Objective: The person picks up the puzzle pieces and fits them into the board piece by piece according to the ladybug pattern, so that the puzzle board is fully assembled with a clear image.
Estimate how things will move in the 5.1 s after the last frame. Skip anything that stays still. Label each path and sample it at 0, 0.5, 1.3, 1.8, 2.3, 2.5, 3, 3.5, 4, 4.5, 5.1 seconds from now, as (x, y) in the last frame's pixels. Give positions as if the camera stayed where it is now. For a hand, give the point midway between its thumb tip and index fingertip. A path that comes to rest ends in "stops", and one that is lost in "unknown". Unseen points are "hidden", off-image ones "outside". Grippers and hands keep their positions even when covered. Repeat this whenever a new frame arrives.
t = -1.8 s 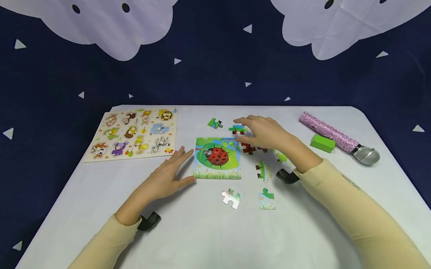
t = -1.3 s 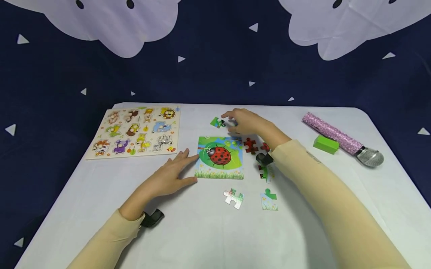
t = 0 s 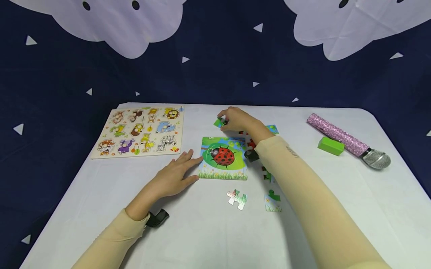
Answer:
green corner puzzle piece: (221, 123) (219, 124) (221, 124) (221, 125) (222, 125) (223, 126) (221, 129) (216, 142) (210, 144) stops
right hand: (220, 124) (220, 124) (222, 124) (224, 125) (224, 125) (224, 127) (222, 130) (219, 142) (217, 146) (214, 147) (213, 147)

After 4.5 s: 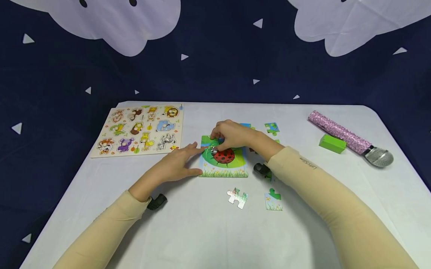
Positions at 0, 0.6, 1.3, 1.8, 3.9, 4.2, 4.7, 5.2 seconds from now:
blue, green and red edge puzzle piece: (245, 126) (245, 126) (245, 126) hidden (244, 127) (244, 127) (240, 127) (230, 135)
right hand: (214, 145) (213, 145) (212, 145) (218, 135) (245, 129) (244, 130) (242, 129) (231, 136)

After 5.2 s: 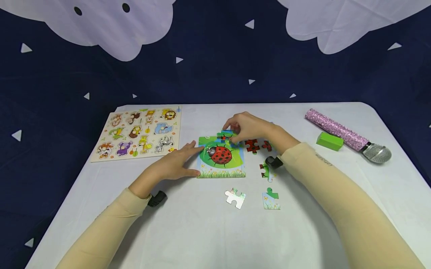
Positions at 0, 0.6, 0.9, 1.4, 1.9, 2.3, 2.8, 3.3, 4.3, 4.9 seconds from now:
blue, green and red edge puzzle piece: (226, 135) (221, 141) stops
blue and green corner puzzle piece: (269, 128) (269, 128) (269, 128) (269, 128) (269, 128) (269, 128) (269, 128) (269, 126) (269, 128) (251, 132)
right hand: (228, 137) (222, 145) (220, 147) (220, 147) (222, 142) (233, 131) (255, 121) (270, 126) (270, 129) (253, 133)

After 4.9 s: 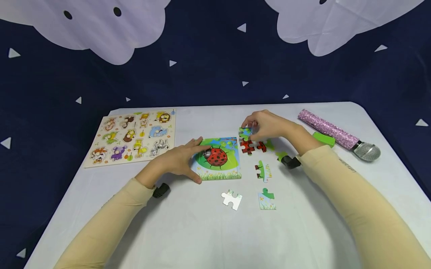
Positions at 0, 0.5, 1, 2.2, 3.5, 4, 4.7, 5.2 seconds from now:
blue and green corner puzzle piece: (246, 134) (234, 141) (229, 143) stops
right hand: (248, 134) (237, 142) (231, 146) (229, 148) (230, 136) (239, 133) (250, 135) (255, 138)

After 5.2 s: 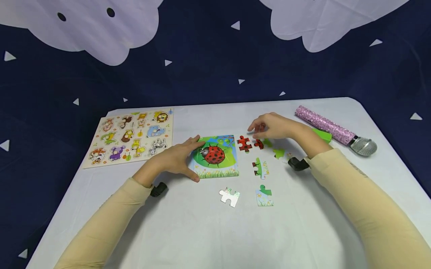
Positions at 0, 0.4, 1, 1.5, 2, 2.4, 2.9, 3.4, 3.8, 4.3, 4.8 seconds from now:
right hand: (252, 135) (257, 135) (261, 138) (261, 145) (252, 159) (240, 182) (235, 195) (235, 201) (230, 196) (230, 197) (233, 199)

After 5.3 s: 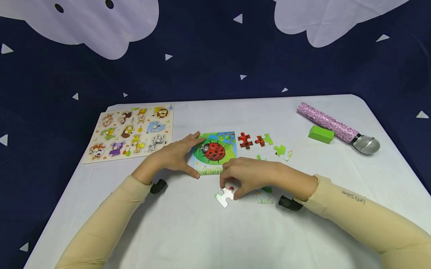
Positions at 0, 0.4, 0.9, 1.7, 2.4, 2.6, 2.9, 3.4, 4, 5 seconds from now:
glossy puzzle piece with ladybug head: (226, 197) (226, 194) (220, 182) (204, 152) stops
right hand: (230, 195) (232, 194) (226, 183) (209, 156) (206, 154) stops

